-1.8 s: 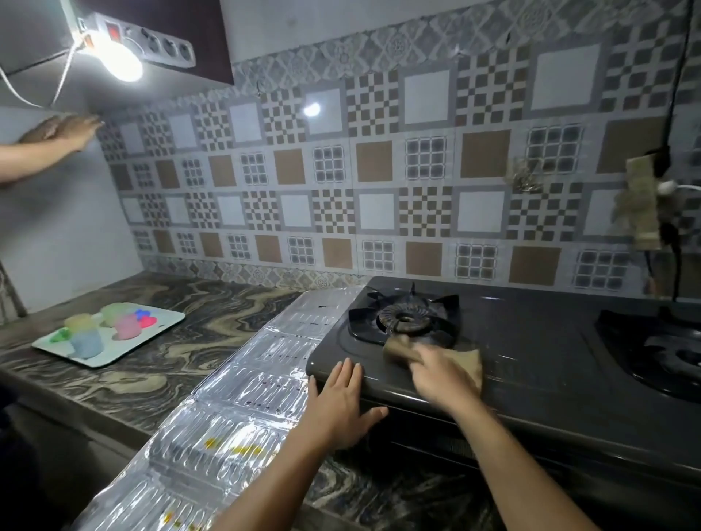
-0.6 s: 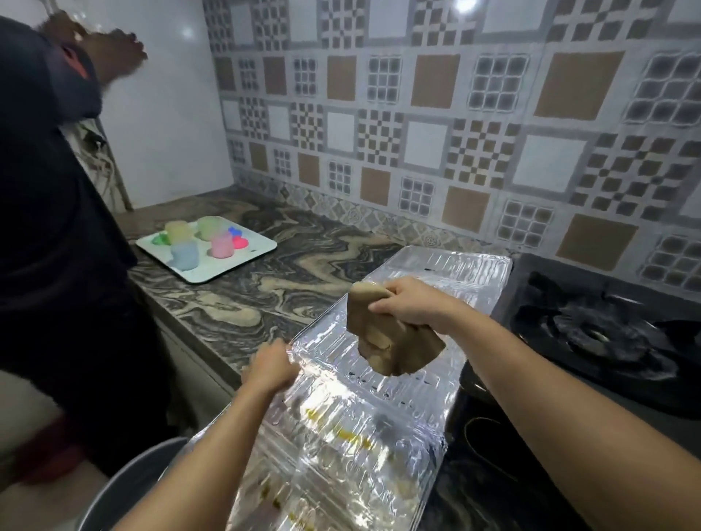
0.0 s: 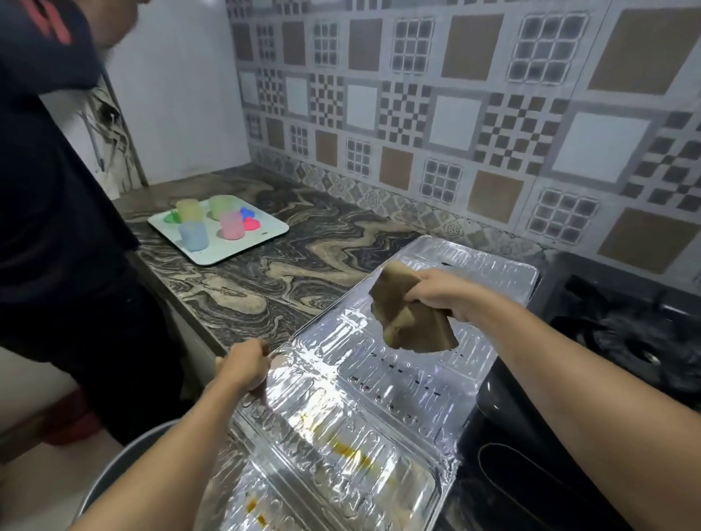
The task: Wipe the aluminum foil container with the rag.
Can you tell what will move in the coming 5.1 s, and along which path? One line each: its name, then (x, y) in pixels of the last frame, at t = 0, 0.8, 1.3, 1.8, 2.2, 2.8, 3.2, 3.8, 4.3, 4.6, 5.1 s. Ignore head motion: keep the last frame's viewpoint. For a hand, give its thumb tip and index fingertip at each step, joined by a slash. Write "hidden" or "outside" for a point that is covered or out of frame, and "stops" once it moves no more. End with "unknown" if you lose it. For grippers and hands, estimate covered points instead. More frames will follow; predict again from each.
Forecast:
brown rag: (410, 314) (462, 241) (423, 270) (459, 270) (439, 279) (420, 268) (481, 308) (414, 269) (463, 318) (427, 277) (477, 322)
embossed aluminum foil tray: (367, 400) (353, 372) stops
left hand: (264, 354)/(268, 355) (338, 322)/(328, 308) (347, 329)/(326, 316) (360, 334)/(324, 319) (368, 333)/(321, 322) (375, 341)/(321, 317) (377, 340)/(320, 319) (377, 330)/(318, 316) stops
right hand: (407, 296)/(400, 295) (467, 231)/(465, 235) (437, 274)/(427, 274) (463, 249)/(465, 254) (450, 278)/(447, 278) (437, 263)/(432, 265) (477, 285)/(473, 282) (418, 258)/(408, 260) (461, 295)/(458, 295) (437, 262)/(438, 268) (473, 298)/(471, 292)

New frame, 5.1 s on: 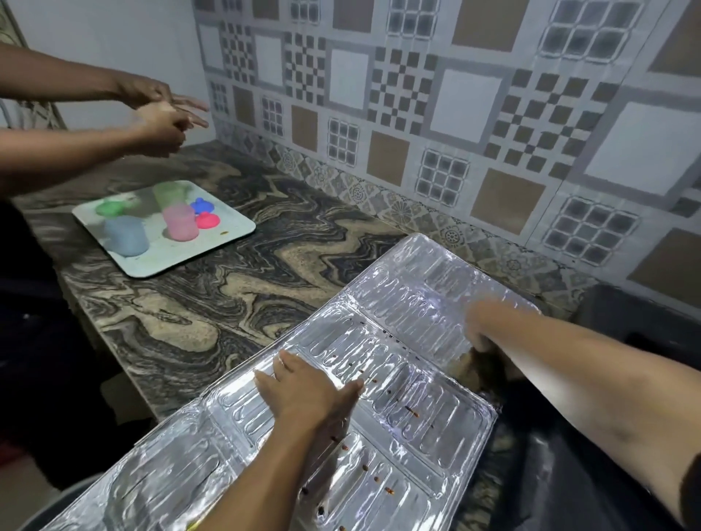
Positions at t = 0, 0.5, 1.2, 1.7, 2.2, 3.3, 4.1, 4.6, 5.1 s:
brown rag: (486, 366) (370, 329) (443, 389) (367, 317) (444, 389) (438, 439) (351, 380) (427, 420) (451, 378)
embossed aluminum foil tray: (326, 416) (326, 416) (326, 416) (326, 416) (326, 416) (326, 416) (326, 416) (334, 417) (347, 410)
left hand: (359, 379)/(288, 356) (359, 378)/(286, 352) (352, 398)/(314, 362) (352, 418)/(320, 373) (365, 429)/(318, 368) (367, 430)/(319, 370) (380, 445)/(349, 401) (397, 441)/(364, 380) (397, 430)/(365, 369)
right hand: (484, 336)/(478, 325) (391, 330)/(381, 323) (443, 362)/(436, 349) (383, 309)/(377, 307) (448, 367)/(449, 369) (459, 423)/(446, 420) (378, 368)/(365, 358) (433, 393)/(433, 393) (461, 349)/(465, 361)

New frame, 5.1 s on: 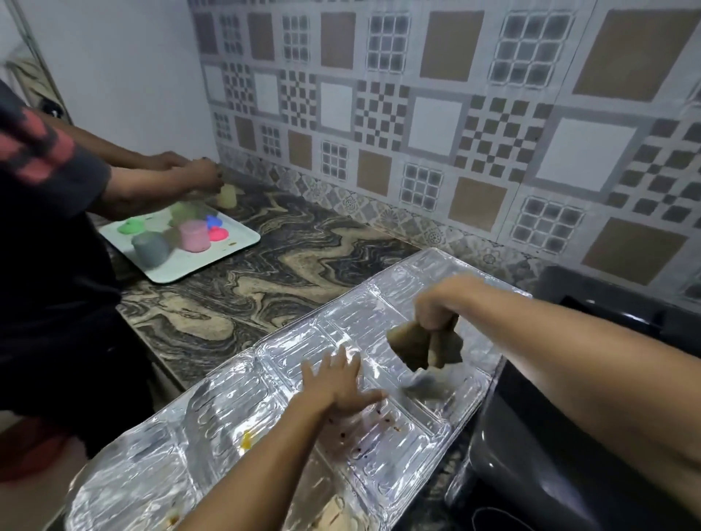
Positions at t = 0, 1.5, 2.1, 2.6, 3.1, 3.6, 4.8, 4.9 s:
brown rag: (425, 344) (327, 382) (383, 441) (381, 444) (287, 375) (368, 497) (321, 400) (298, 421)
left hand: (385, 392)/(358, 349) (350, 442)/(322, 393) (352, 447)/(322, 387) (315, 474)/(293, 417) (312, 471)/(292, 418) (324, 477)/(288, 416) (333, 488)/(290, 440) (328, 480)/(292, 449)
right hand: (431, 319)/(436, 329) (330, 392)/(326, 384) (387, 427)/(378, 425) (375, 424)/(381, 428) (306, 401)/(296, 385) (370, 492)/(371, 471) (343, 397)/(338, 393) (319, 435)/(317, 424)

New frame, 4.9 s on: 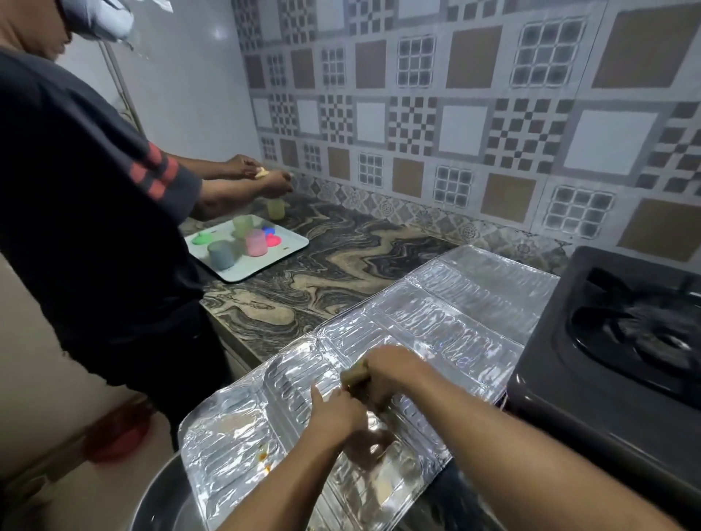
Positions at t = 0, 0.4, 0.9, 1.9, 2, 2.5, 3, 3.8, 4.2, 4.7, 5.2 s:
brown rag: (359, 379) (396, 412) (398, 417) (344, 384) (359, 414) (333, 366) (373, 453) (366, 464) (380, 472) (285, 377) (286, 511)
embossed aluminum foil tray: (383, 367) (383, 367) (383, 367) (383, 367) (383, 367) (383, 367) (383, 367) (383, 367) (383, 367) (399, 370) (395, 378)
left hand: (387, 428)/(353, 408) (392, 432)/(349, 397) (307, 402)/(289, 368) (301, 394)/(296, 366) (303, 396)/(297, 368) (306, 404)/(299, 373) (309, 400)/(296, 376) (312, 410)/(297, 378) (283, 402)/(266, 363) (238, 461)/(217, 444) (216, 479)/(197, 425)
right hand: (378, 390)/(375, 382) (409, 412)/(407, 414) (418, 408)/(407, 406) (350, 398)/(327, 397) (367, 411)/(356, 419) (350, 370)/(332, 373) (398, 450)/(386, 453) (395, 461)/(381, 462) (411, 465)/(396, 467) (310, 382)/(299, 385) (314, 489)/(302, 497)

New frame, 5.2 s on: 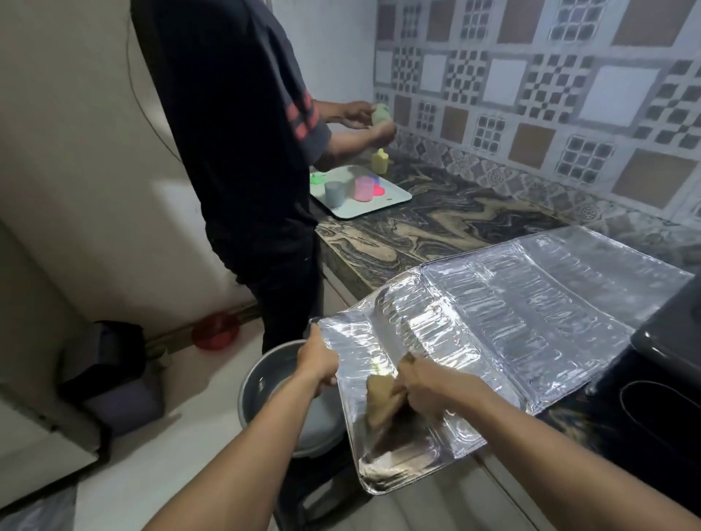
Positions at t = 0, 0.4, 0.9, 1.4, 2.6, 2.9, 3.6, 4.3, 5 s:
brown rag: (388, 395) (390, 327) (383, 394) (396, 333) (429, 448) (475, 370) (393, 315) (435, 385) (465, 370)
embossed aluminum foil tray: (493, 324) (489, 322) (488, 328) (497, 331) (524, 344) (510, 336) (497, 334) (483, 329) (474, 332)
left hand: (334, 358)/(320, 318) (344, 363)/(329, 352) (357, 384)/(356, 355) (363, 407)/(371, 412) (380, 391)/(408, 404) (374, 382)/(402, 390) (353, 377)/(362, 387) (349, 345)/(369, 361) (428, 352)/(423, 324)
right hand: (415, 385)/(400, 391) (409, 316)/(389, 321) (410, 401)/(376, 397) (410, 331)/(401, 340) (431, 444)/(412, 437) (493, 375)/(464, 357) (409, 316)/(388, 309) (446, 372)/(431, 382) (493, 380)/(462, 382)

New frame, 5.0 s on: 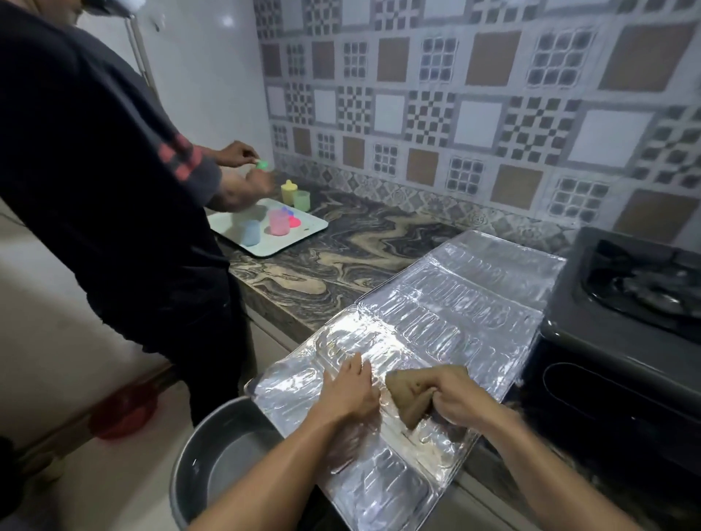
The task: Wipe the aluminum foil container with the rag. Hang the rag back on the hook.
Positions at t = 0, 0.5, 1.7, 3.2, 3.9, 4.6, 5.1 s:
brown rag: (414, 392) (323, 331) (457, 378) outside outside outside outside
embossed aluminum foil tray: (414, 350) (414, 342) (432, 329) stops
left hand: (376, 381)/(365, 353) (382, 396)/(369, 353) (411, 355)/(398, 346) outside outside outside outside
right hand: (440, 395)/(414, 405) (348, 329)/(329, 333) (474, 384)/(449, 371) outside outside outside outside

